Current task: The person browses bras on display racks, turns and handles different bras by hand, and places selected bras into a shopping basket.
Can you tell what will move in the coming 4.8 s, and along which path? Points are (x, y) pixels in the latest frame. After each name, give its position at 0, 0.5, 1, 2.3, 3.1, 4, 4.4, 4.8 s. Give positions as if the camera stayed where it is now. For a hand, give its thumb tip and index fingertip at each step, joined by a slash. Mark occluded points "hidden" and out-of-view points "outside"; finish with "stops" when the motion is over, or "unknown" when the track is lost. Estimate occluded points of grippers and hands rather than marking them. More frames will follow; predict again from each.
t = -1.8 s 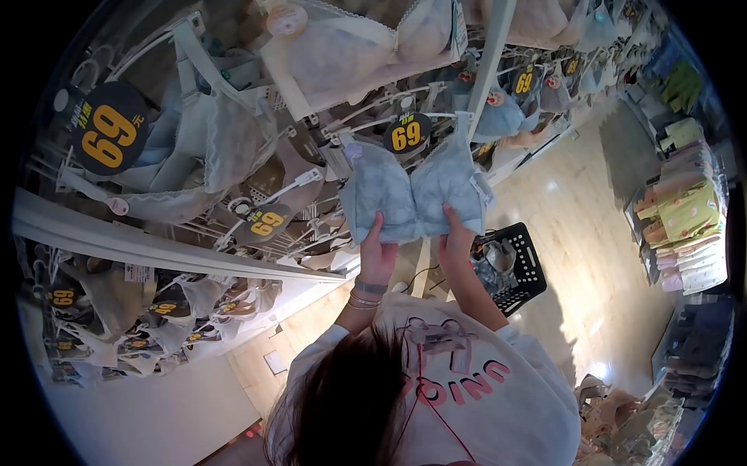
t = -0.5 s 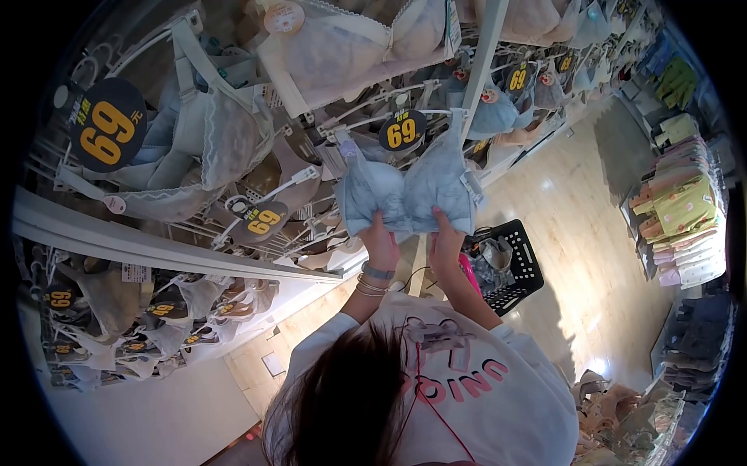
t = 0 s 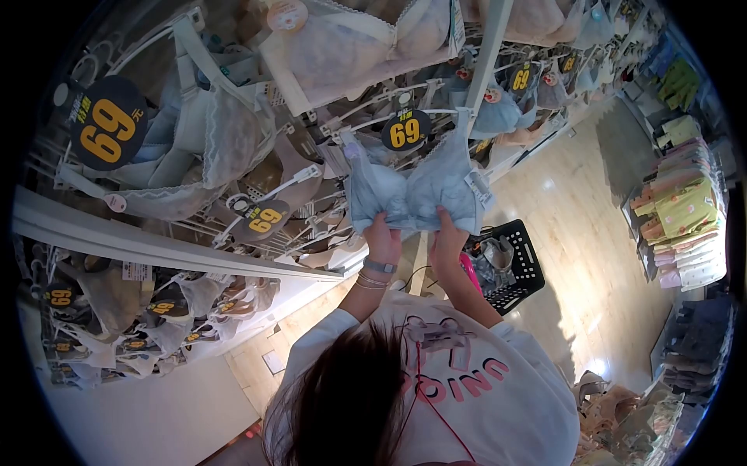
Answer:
left hand: (384, 210)/(376, 201) (386, 207)/(388, 199) (393, 205)/(394, 198) (393, 192)/(386, 184) (381, 194)/(380, 184) (379, 196)/(378, 186) (383, 197)/(379, 187) (391, 206)/(382, 191)
right hand: (441, 207)/(452, 199) (441, 208)/(454, 197) (438, 204)/(449, 192) (436, 202)/(437, 191) (437, 204)/(438, 192) (440, 201)/(444, 187) stops

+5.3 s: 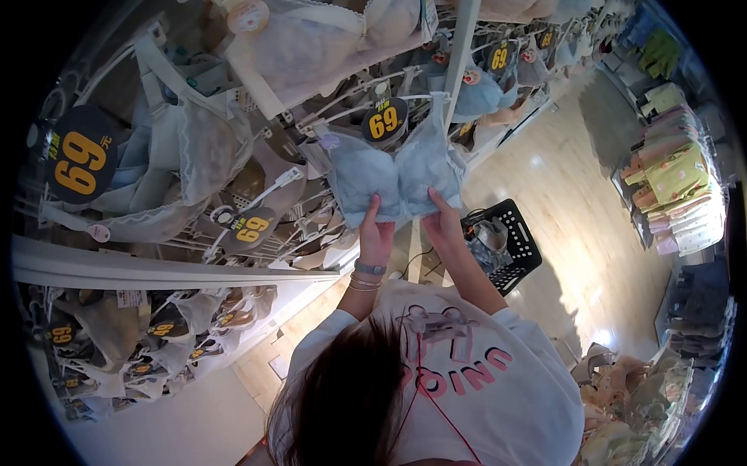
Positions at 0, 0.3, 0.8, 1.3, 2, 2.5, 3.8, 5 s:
light blue bra on a white hanger: (396, 178) (397, 179) (393, 180) (390, 177) (390, 176) (389, 174) (391, 166) (393, 163)
left hand: (378, 198)/(377, 187) (398, 214)/(396, 201) (390, 216)/(392, 211) (375, 214)/(378, 214) (366, 210)/(367, 210) (351, 207)/(358, 211) (355, 195)/(359, 192) (350, 193)/(356, 185)
right hand: (433, 190)/(435, 176) (425, 200)/(425, 189) (424, 211)/(423, 209) (427, 208)/(428, 205) (425, 198)/(422, 198) (433, 195)/(429, 195) (444, 179)/(431, 174) (458, 180)/(439, 174)

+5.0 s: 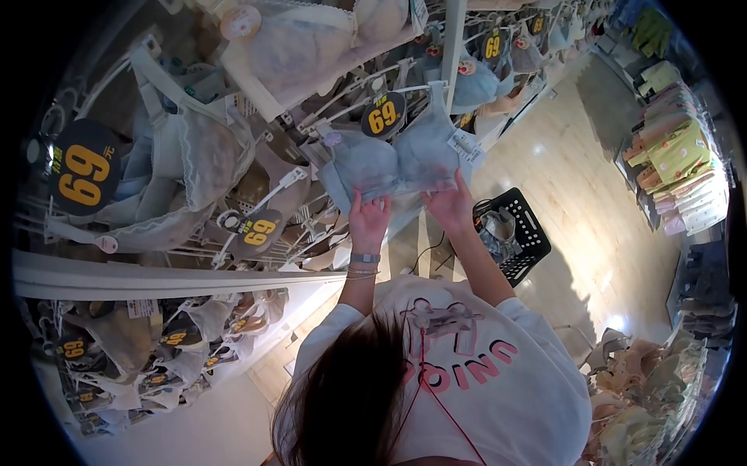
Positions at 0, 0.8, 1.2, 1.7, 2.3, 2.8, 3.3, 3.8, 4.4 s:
left hand: (355, 191)/(360, 182) (362, 199)/(371, 193) (366, 202)/(372, 199) (367, 203)/(371, 203) (375, 202)/(381, 197) (376, 198)/(381, 193) (383, 198)/(384, 195) (387, 203)/(386, 200) (384, 206)/(383, 204)
right hand: (461, 170)/(442, 166) (455, 181)/(446, 171) (450, 185)/(443, 179) (448, 188)/(446, 183) (446, 188)/(442, 184) (447, 185)/(442, 182) (449, 179)/(441, 177) (451, 182)/(443, 178) (454, 184)/(445, 180)

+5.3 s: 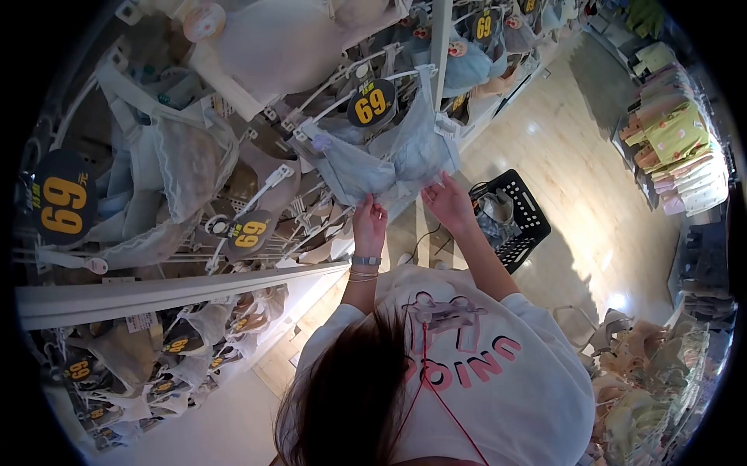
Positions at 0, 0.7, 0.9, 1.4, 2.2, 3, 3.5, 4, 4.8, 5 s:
left hand: (369, 196)/(367, 197) (361, 198)/(362, 196) (358, 196)/(360, 196) (362, 196)/(364, 195) (345, 203)/(349, 199) (339, 201)/(343, 197) (355, 199)/(360, 198) (358, 195)/(364, 191) (359, 189)/(364, 182) (363, 189)/(366, 184)
right hand: (447, 173)/(438, 172) (442, 173)/(438, 170) (441, 173)/(437, 170) (441, 174)/(437, 170) (449, 168)/(445, 166) (453, 164)/(447, 161) (443, 169)/(437, 167) (441, 170)/(433, 164) (444, 160)/(433, 155) (446, 163)/(436, 158)

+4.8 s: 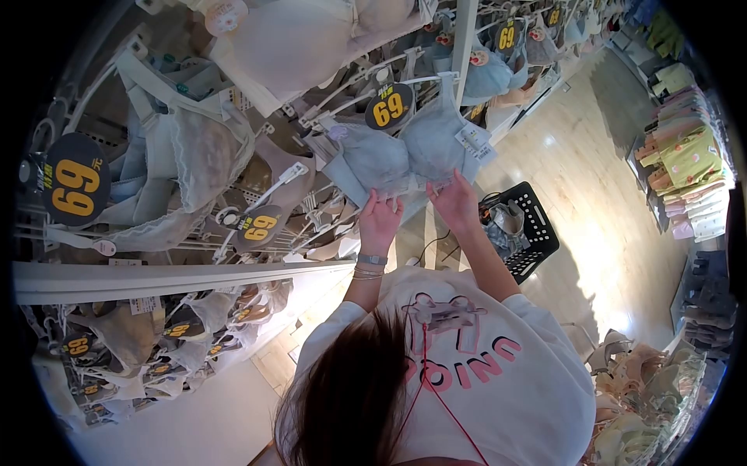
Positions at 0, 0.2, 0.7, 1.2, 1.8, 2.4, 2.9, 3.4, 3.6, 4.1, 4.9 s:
light blue bra on a white hanger: (405, 153) (408, 152) (408, 152) (410, 150) (410, 151) (405, 157) (391, 160) (400, 163) stops
left hand: (371, 191)/(377, 184) (375, 192)/(379, 187) (385, 187)/(385, 185) (386, 183)/(388, 180) (383, 185)/(384, 179) (374, 197)/(375, 192) (377, 200)/(382, 199) (395, 207)/(398, 207) (395, 209)/(397, 208) (391, 214)/(393, 214) (399, 198)/(405, 200)
right hand: (459, 169)/(448, 164) (460, 172)/(451, 166) (461, 176)/(453, 170) (462, 177)/(452, 169) (466, 177)/(456, 171) (467, 181)/(453, 171) (460, 187)/(446, 178) (424, 202)/(412, 197) (431, 200)/(419, 193) (430, 194)/(430, 193) (428, 191)/(425, 191)

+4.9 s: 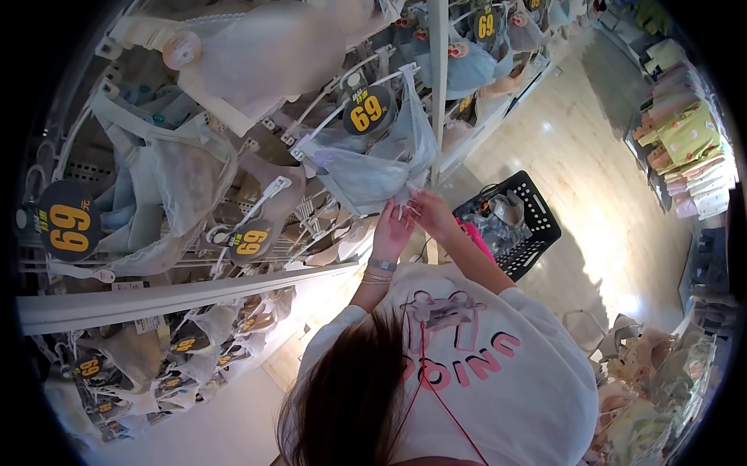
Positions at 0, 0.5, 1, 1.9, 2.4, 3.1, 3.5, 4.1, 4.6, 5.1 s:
left hand: (389, 201)/(395, 202) (386, 204)/(390, 205) (389, 207)/(393, 204) (330, 212)/(335, 206) (335, 214)/(339, 211) (342, 217)/(342, 216) (348, 213)/(341, 206) (346, 211)/(341, 205) (340, 208)/(336, 205) (339, 206)/(344, 206)
right hand: (416, 192)/(414, 191) (412, 192)/(413, 197) (430, 183)/(420, 181) (475, 167)/(470, 160) (480, 167)/(472, 161) (476, 170)/(472, 163) (468, 173)/(468, 161) (468, 172)/(467, 163) (466, 171)/(464, 166) (478, 173)/(476, 172)

